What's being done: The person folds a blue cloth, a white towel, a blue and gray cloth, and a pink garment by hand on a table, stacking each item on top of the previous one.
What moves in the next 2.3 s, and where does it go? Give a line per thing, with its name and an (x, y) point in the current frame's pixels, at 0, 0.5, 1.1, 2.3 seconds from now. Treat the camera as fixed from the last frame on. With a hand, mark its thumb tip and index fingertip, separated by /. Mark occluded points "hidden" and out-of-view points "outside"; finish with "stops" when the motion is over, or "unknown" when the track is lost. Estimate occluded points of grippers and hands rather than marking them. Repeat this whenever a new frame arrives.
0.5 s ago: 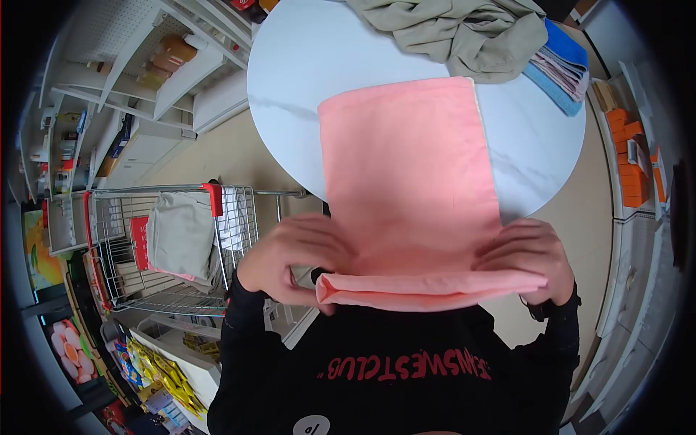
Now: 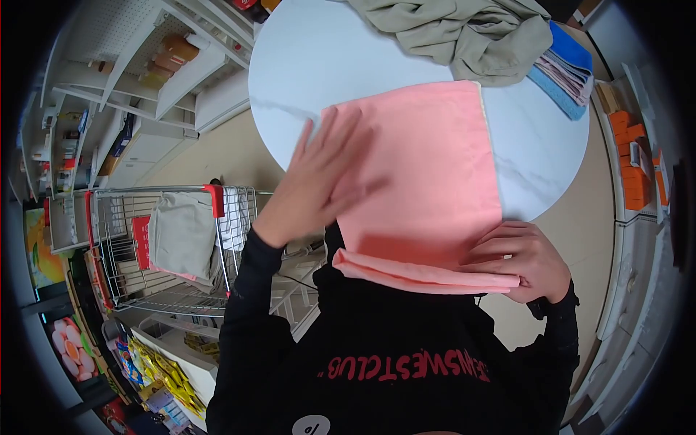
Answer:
pink garment: (419, 190) (417, 181) (406, 145) (421, 149)
left hand: (368, 195)/(369, 136) (336, 226)/(327, 181) (336, 145)/(311, 103) (418, 181)/(414, 116)
right hand: (491, 285)/(471, 269) (516, 207)/(499, 191) (477, 112)/(469, 65) (463, 152)/(451, 96)

